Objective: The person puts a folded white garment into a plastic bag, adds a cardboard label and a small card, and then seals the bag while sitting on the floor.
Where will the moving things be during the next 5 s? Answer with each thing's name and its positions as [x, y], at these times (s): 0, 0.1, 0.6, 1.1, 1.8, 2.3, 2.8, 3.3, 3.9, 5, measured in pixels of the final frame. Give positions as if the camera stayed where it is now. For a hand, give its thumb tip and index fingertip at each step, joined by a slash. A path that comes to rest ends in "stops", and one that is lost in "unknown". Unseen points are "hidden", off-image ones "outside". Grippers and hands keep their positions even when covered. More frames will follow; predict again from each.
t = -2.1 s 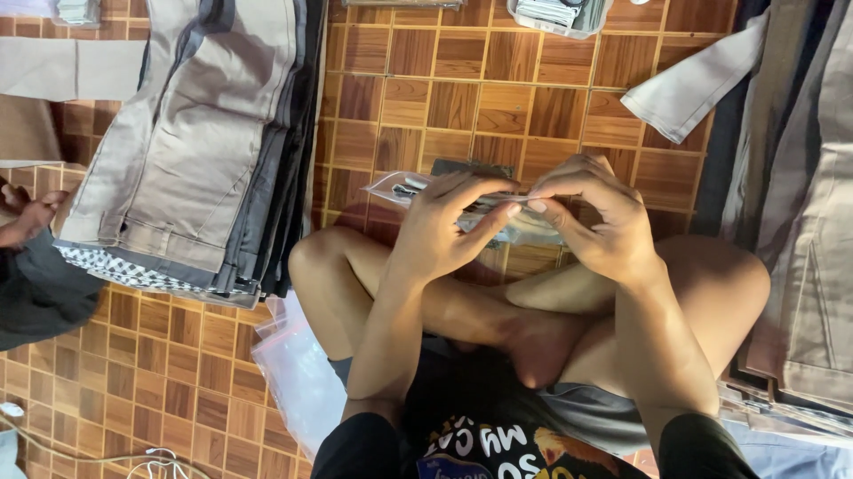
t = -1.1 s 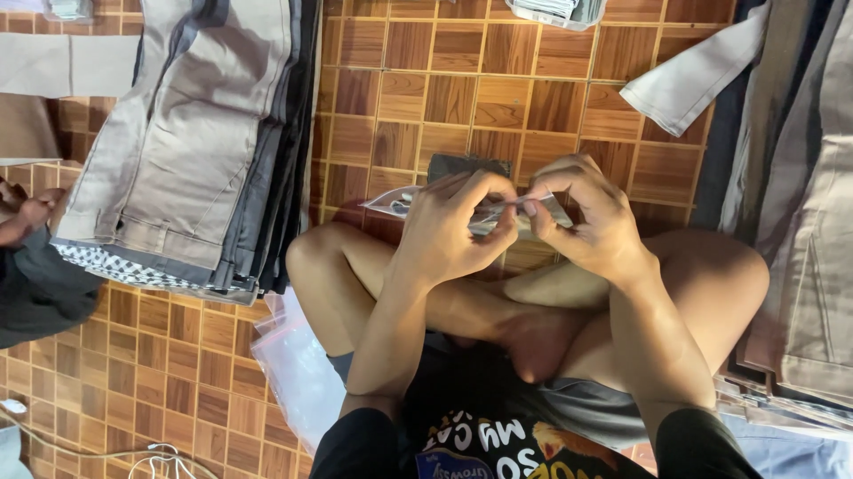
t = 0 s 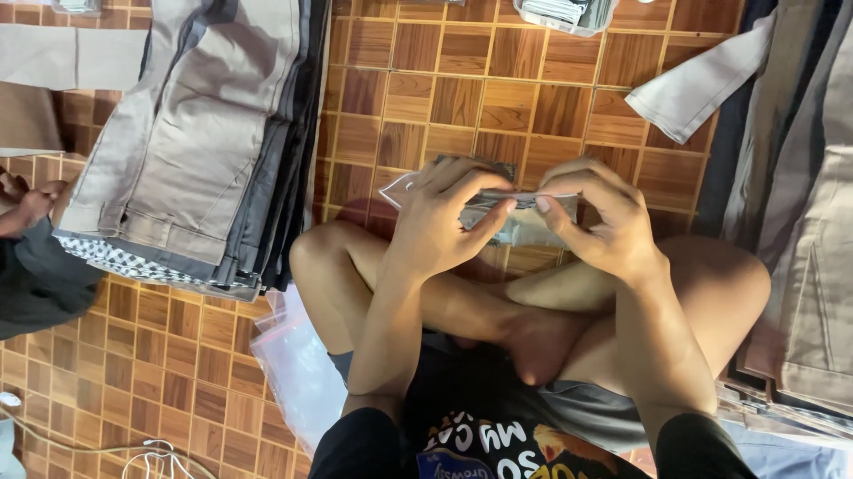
clear plastic bag with folded white garment and labels: [501, 210] [502, 212] [504, 219] [504, 213] [509, 213] [514, 212] [540, 215] [567, 217] [606, 204] [595, 220]
left hand: [509, 198]/[509, 192] [504, 197]/[504, 195] [515, 203]/[516, 209] [515, 197]/[515, 196] [518, 197]/[520, 197] [512, 194]/[500, 182] [520, 188]/[518, 204] [545, 186]/[547, 195] [498, 177]/[499, 167] [516, 191]/[517, 189]
right hand: [544, 194]/[540, 199] [547, 193]/[542, 198] [536, 202]/[538, 204] [532, 195]/[532, 194] [534, 197]/[537, 197] [551, 194]/[549, 196] [557, 183]/[558, 195] [581, 183]/[564, 188] [625, 166]/[609, 176] [574, 192]/[578, 194]

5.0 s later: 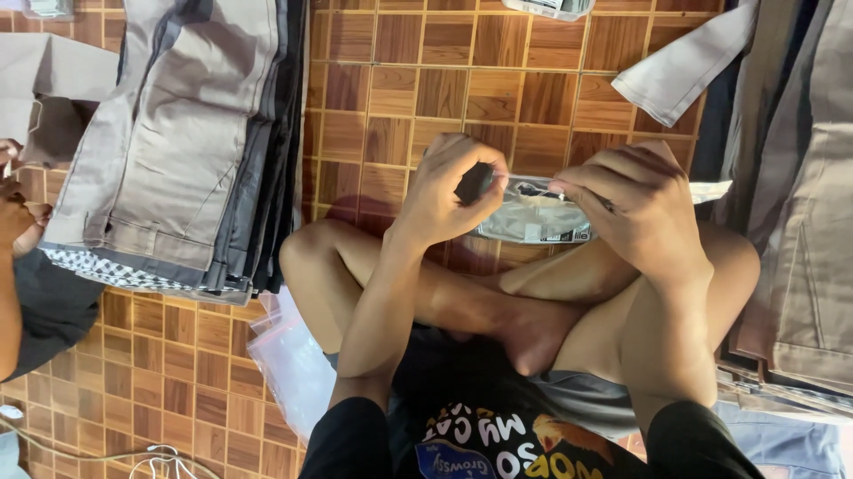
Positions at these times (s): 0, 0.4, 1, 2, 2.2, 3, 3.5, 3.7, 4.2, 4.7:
clear plastic bag with folded white garment and labels: [580, 208] [580, 212] [583, 213] [575, 214] [570, 212] [560, 210] [560, 211] [561, 210] [555, 208] [552, 208]
left hand: [499, 181]/[499, 179] [501, 191]/[505, 173] [509, 195]/[513, 192] [511, 195]/[515, 183] [507, 190]/[509, 192] [506, 185]/[505, 189] [486, 187]/[483, 190] [468, 187]/[463, 188] [462, 190]/[461, 191] [469, 191]/[468, 191]
right hand: [557, 180]/[562, 182] [552, 186]/[553, 190] [554, 190]/[551, 192] [556, 190]/[560, 192] [554, 190]/[559, 191] [544, 191]/[549, 189] [549, 192]/[548, 189] [550, 192]/[550, 190] [546, 192]/[547, 190] [540, 191]/[540, 189]

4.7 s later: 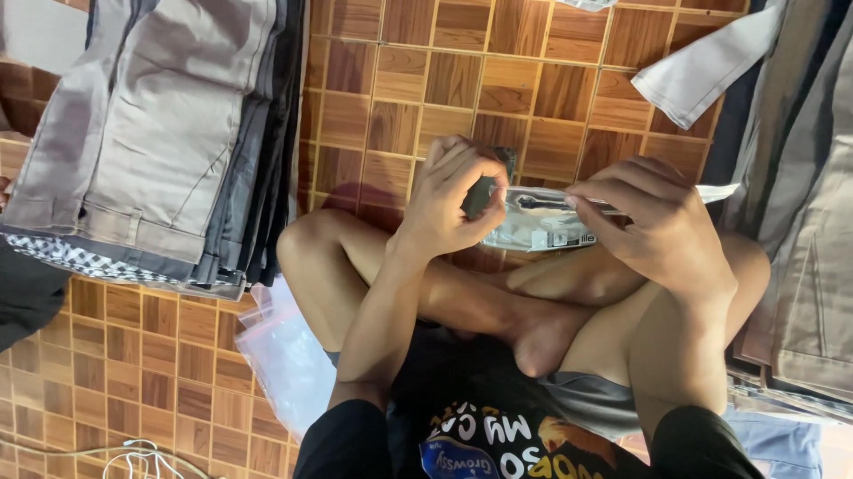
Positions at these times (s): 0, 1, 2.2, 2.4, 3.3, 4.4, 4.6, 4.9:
left hand: [498, 192]/[497, 192] [532, 193]/[535, 195] [520, 187]/[521, 194] [515, 191]/[516, 196] [523, 197]/[525, 202] [546, 191]/[545, 203] [555, 199]/[556, 200] [546, 202]/[549, 207]
right hand: [573, 196]/[574, 194] [579, 199]/[580, 199] [594, 197]/[593, 188] [589, 199]/[586, 194] [583, 199]/[587, 202] [579, 199]/[588, 201] [582, 197]/[589, 201] [580, 205]/[584, 199]

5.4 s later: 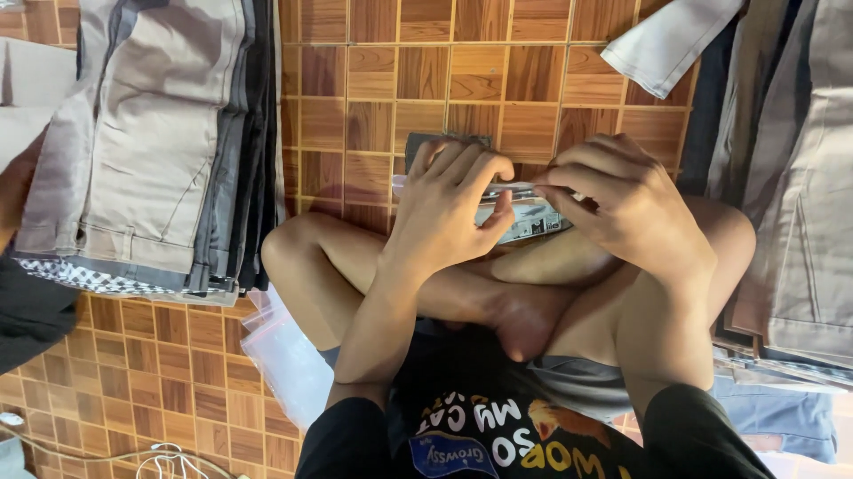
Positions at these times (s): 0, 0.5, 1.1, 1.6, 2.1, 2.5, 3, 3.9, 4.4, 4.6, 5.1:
clear plastic bag with folded white garment and labels: [524, 204] [521, 206] [517, 204] [511, 202] [510, 202] [511, 203] [510, 202] [510, 200] [505, 167] [572, 134] [500, 128]
left hand: [501, 190]/[502, 179] [513, 177]/[509, 189] [507, 176]/[506, 183] [506, 177]/[511, 183] [522, 186]/[520, 177] [527, 185]/[524, 185] [532, 182]/[526, 182] [516, 178]/[517, 181] [347, 136]/[358, 122] [372, 134]/[423, 129] [427, 93]/[423, 114]
right hand: [541, 188]/[548, 189] [535, 185]/[542, 182] [548, 176]/[554, 180] [556, 182]/[553, 166] [551, 183]/[551, 182] [542, 186]/[549, 187] [566, 173]/[551, 183] [557, 176]/[550, 180] [593, 166]/[594, 163] [732, 150]/[723, 149] [622, 134]/[622, 138]

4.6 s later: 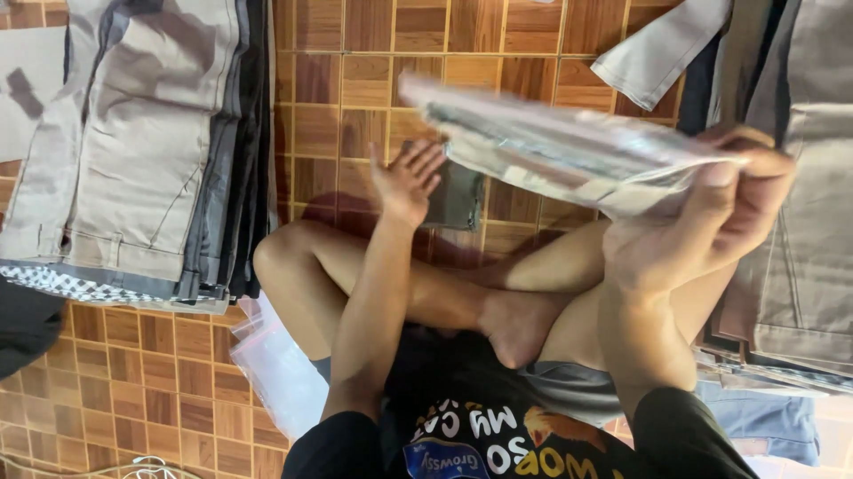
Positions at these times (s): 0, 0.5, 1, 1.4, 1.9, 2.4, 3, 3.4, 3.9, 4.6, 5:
clear plastic bag with folded white garment and labels: [566, 149] [493, 139] [492, 141] [495, 118] [485, 128] [484, 120] [489, 116] [489, 116] [487, 120] [481, 129] [482, 131]
left hand: [367, 143]/[418, 139] [422, 104]/[418, 124] [410, 99]/[420, 104] [367, 125]/[374, 110] [373, 87]/[362, 78] [471, 118]/[461, 82] [474, 119]/[463, 81] [476, 119]/[465, 82] [457, 108]/[453, 79] [377, 113]/[385, 113] [392, 109]/[388, 106]
right hand: [718, 168]/[709, 166] [611, 146]/[611, 150] [580, 75]/[583, 86] [634, 136]/[632, 114] [584, 67]/[598, 51] [476, 120]/[487, 79] [478, 120]/[488, 81] [478, 121]/[486, 82] [542, 91]/[522, 84] [582, 104]/[578, 114] [612, 117]/[614, 121]

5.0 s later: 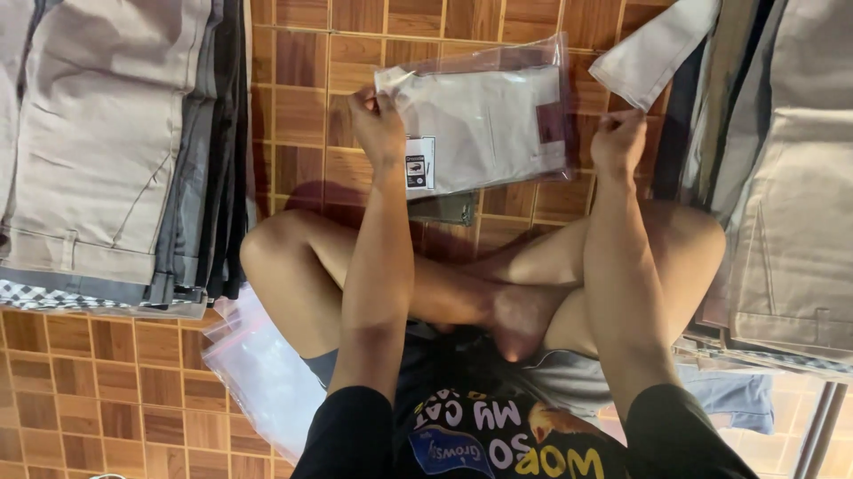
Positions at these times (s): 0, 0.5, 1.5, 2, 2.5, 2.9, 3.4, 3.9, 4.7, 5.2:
left hand: [380, 93]/[376, 89] [455, 114]/[416, 80] [421, 74]/[409, 52] [408, 75]/[397, 72] [407, 76]/[386, 89] [442, 90]/[429, 72] [470, 95]/[470, 62] [463, 88]/[443, 48] [471, 125]/[449, 71] [470, 128]/[449, 71]
right hand: [598, 110]/[601, 114] [480, 106]/[499, 62] [490, 97]/[495, 66] [586, 83]/[603, 90] [575, 85]/[595, 76] [579, 76]/[590, 70] [571, 75]/[590, 75] [570, 81]/[564, 63] [478, 118]/[502, 73] [477, 123]/[500, 79]

